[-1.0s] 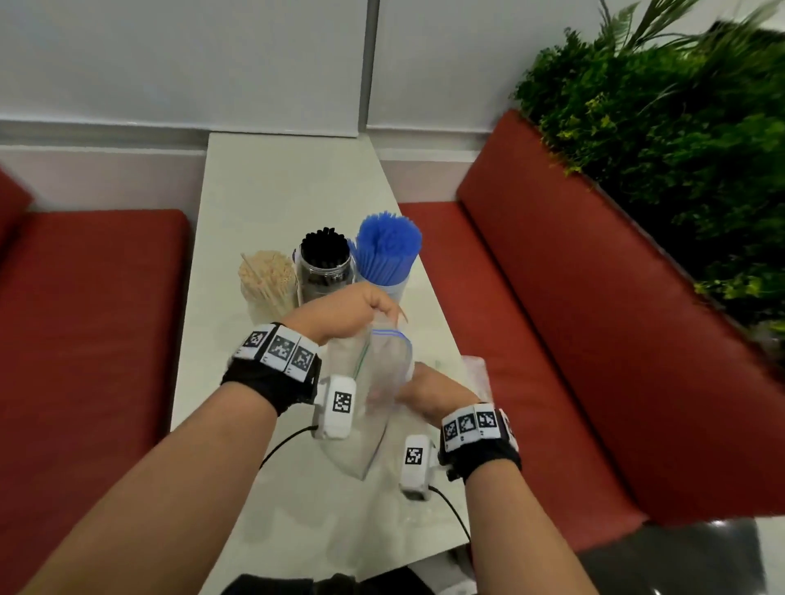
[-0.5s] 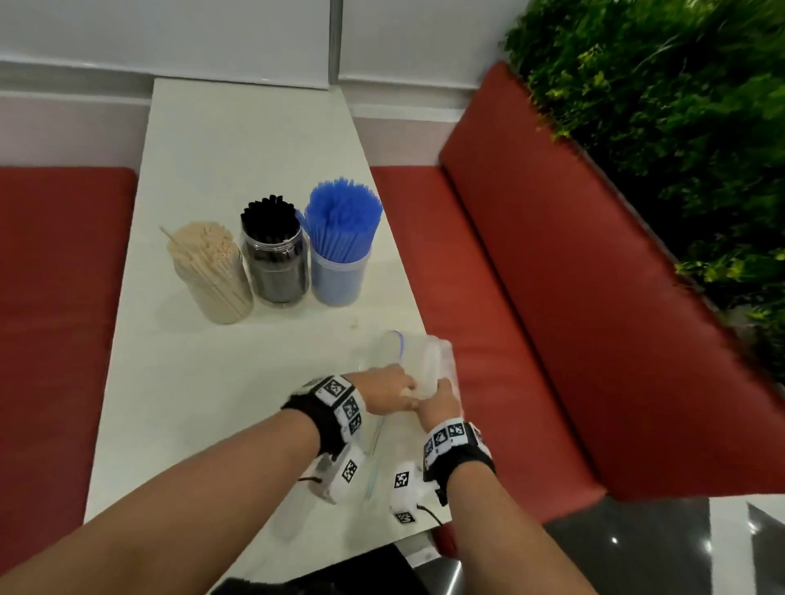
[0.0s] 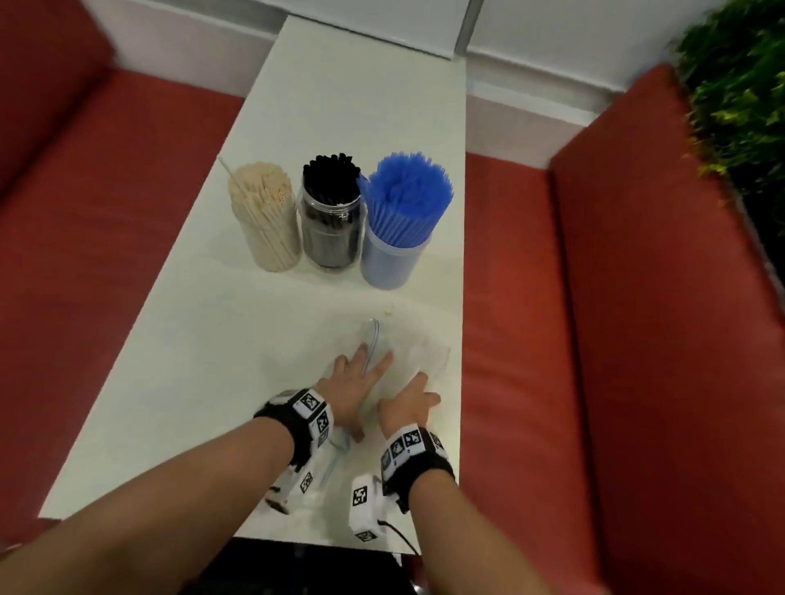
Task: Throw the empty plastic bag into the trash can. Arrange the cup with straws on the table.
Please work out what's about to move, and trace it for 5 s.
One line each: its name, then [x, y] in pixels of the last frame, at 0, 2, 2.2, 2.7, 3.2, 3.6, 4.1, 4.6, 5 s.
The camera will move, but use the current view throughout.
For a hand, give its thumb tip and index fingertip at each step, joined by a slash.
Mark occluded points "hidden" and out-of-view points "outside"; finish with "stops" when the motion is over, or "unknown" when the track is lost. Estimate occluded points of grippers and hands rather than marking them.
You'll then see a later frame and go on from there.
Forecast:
clear plastic zip bag: [388, 362] [138, 379] [146, 379] [124, 401] [143, 396] [156, 391] hidden hidden hidden
left hand: [358, 436]/[387, 349] [129, 401]/[133, 401] [139, 406]/[138, 400] [121, 417]/[130, 420] [160, 411]/[153, 400] [171, 397]/[163, 393] [104, 356]/[115, 354] [221, 222]/[211, 168] [287, 217]/[237, 145]
right hand: [387, 406]/[412, 378] [153, 378]/[157, 362] [147, 369]/[156, 352] [125, 365]/[138, 354] [149, 379]/[144, 365] [169, 393]/[165, 384] [79, 351]/[87, 352] [268, 265]/[265, 262] [361, 242]/[422, 220]

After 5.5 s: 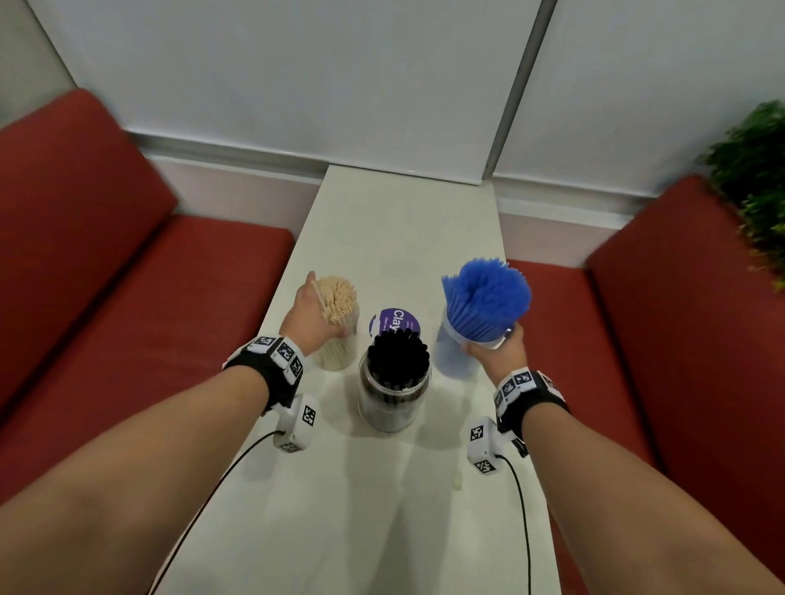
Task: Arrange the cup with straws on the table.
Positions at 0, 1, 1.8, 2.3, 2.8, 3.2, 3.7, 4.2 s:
clear jar of beige sticks: [337, 321] [334, 301] stops
glass jar of black straws: [395, 380] [395, 375] [406, 300] [407, 280] stops
cup of blue straws: [478, 317] [473, 289] [473, 289] [480, 295] [483, 290] [489, 284] [483, 294] [468, 276]
left hand: [353, 334]/[313, 278] [391, 394]/[391, 333] [384, 292]/[382, 267] [477, 246]/[467, 231] [488, 244]/[485, 237] [497, 230]/[488, 221] [480, 250]/[496, 234] [269, 244]/[269, 207]
right hand: [461, 343]/[500, 320] [423, 401]/[415, 335] [434, 326]/[428, 317] [475, 319]/[510, 269] [463, 301]/[502, 253] [469, 286]/[507, 246] [473, 289]/[500, 247] [307, 230]/[297, 191]

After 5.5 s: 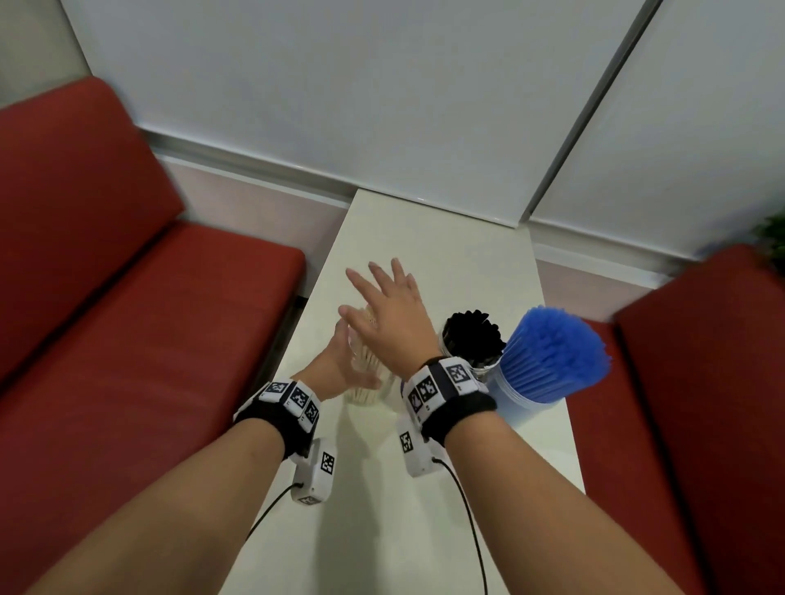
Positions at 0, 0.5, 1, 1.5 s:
clear jar of beige sticks: [364, 366] [376, 352] stops
glass jar of black straws: [471, 346] [450, 368] [462, 362] [453, 377]
left hand: [387, 379]/[357, 316] [460, 391]/[448, 350] [486, 382]/[445, 332] [461, 375]/[445, 329]
right hand: [346, 305]/[353, 272] [440, 328]/[448, 319] [482, 274]/[465, 270] [442, 342]/[432, 308]

